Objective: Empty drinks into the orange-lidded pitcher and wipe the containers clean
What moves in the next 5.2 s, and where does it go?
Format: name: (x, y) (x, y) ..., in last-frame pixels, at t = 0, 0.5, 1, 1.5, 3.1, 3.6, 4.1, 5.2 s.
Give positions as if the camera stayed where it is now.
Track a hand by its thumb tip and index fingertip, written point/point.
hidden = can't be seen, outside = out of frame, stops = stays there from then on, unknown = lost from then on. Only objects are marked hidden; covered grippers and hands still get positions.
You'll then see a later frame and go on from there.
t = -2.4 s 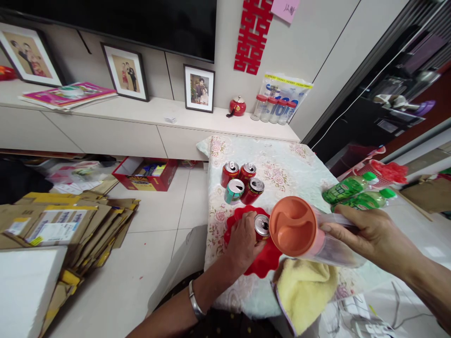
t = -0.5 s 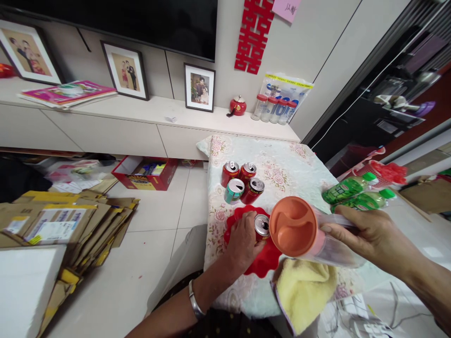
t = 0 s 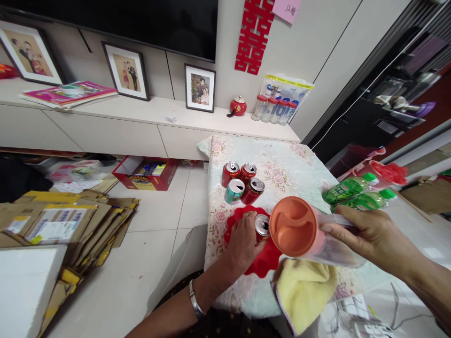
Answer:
clear pitcher with orange lid: (311, 233) (312, 233) (312, 233) (312, 233) (311, 236) (315, 225) (324, 211) (323, 240)
right hand: (323, 228)/(341, 234) (325, 228)/(344, 235) (325, 228)/(343, 235) (324, 228)/(342, 235) (331, 227)/(353, 240) (352, 217)/(362, 235) (382, 206)/(378, 230) (362, 245)/(363, 254)

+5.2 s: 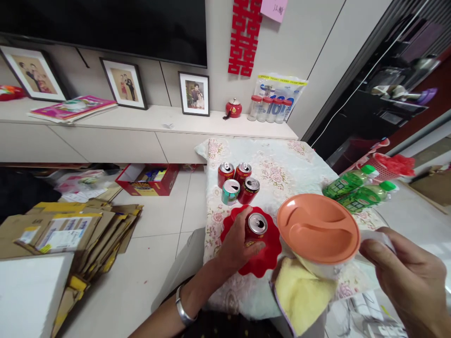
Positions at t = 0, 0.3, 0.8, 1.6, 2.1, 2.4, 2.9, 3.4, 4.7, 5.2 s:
clear pitcher with orange lid: (319, 237) (313, 247) (310, 245) (306, 242) (305, 240) (305, 239) (304, 237) (303, 237) hidden hidden
left hand: (261, 244)/(251, 209) (261, 240)/(256, 211) (260, 239)/(257, 213) stops
right hand: (357, 239)/(359, 248) (348, 251)/(353, 256) (338, 250)/(349, 255) (329, 241)/(346, 253) (326, 239)/(345, 251) (325, 238)/(346, 252) (323, 234)/(347, 251) (321, 232)/(343, 246) unknown

